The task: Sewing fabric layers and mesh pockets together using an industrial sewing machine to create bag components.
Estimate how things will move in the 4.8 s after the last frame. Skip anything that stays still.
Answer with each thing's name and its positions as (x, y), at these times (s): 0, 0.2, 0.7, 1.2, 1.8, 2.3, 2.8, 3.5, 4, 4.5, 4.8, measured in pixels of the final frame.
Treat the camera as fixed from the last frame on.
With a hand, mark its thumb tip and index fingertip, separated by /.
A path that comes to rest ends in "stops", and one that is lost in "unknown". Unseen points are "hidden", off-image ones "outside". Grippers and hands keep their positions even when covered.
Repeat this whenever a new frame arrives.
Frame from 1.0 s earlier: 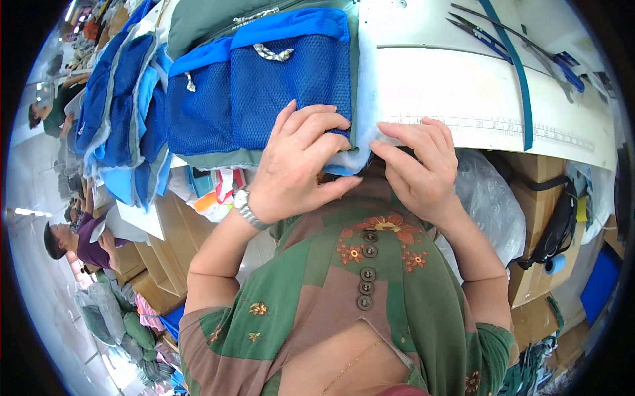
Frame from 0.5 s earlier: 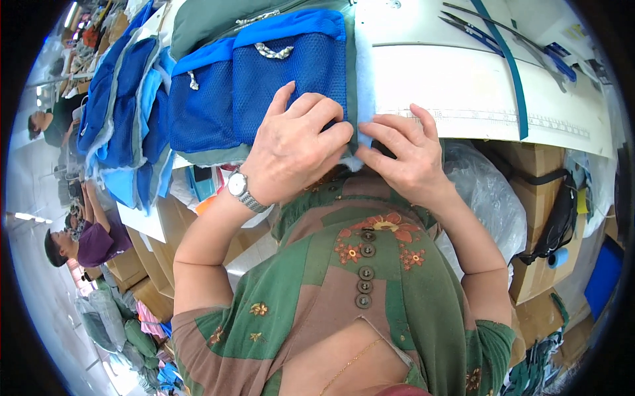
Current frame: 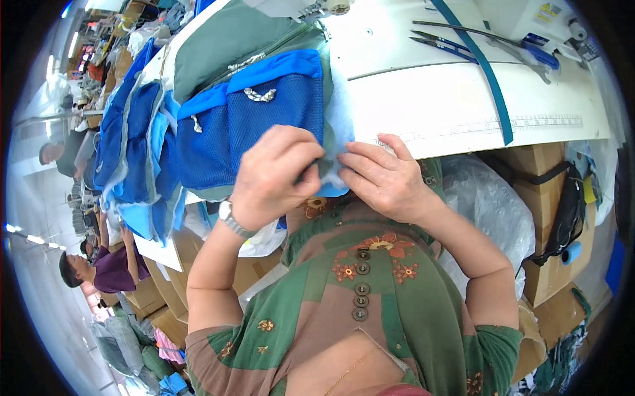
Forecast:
gray-green bag panel with blue mesh pockets: (241, 83) (243, 82) (241, 87) (242, 86) (240, 85) (238, 89) (240, 88) (242, 86) (243, 87) (243, 97) (243, 90)
left hand: (306, 166)/(314, 156) (311, 166)/(317, 156) (325, 189)/(331, 168) (327, 179)/(329, 168) (330, 178)/(335, 172) (333, 183)/(333, 182) (334, 180)/(336, 180) (344, 191)/(345, 189) (343, 197)/(340, 199) (327, 133)/(329, 119) (335, 119)/(333, 92)
right hand: (355, 183)/(349, 172) (351, 185)/(349, 177) (375, 180)/(368, 171) (346, 184)/(343, 180) (343, 184)/(341, 183) (347, 184)/(340, 181) (348, 184)/(343, 183) (356, 191)/(354, 199) (375, 172)/(363, 154) (372, 192)/(363, 175) (365, 189)/(355, 174)

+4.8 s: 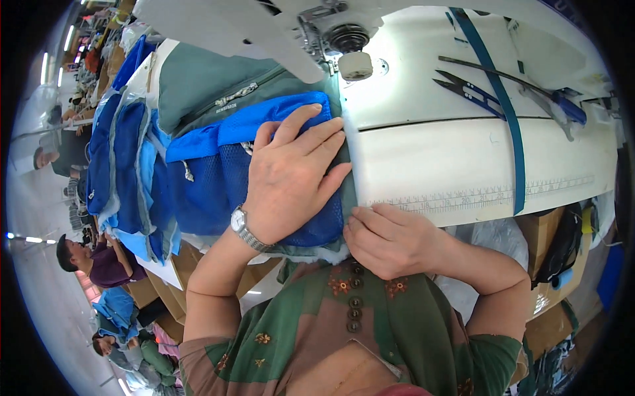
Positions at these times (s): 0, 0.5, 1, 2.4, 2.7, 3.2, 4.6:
gray-green bag panel with blue mesh pockets: (234, 132) (242, 130) (246, 115) (226, 57) (228, 63) (229, 59) (229, 34)
left hand: (338, 169)/(337, 138) (352, 195)/(355, 140) (357, 180)/(359, 123) (326, 167)/(332, 151) (331, 169)/(332, 159) (331, 173)/(339, 166) (329, 112)/(342, 96)
right hand: (365, 241)/(356, 228) (370, 248)/(362, 229) (374, 227)/(368, 214) (369, 142)/(357, 138) (372, 153)/(358, 150) (379, 154)/(369, 149) (401, 101)/(375, 90)

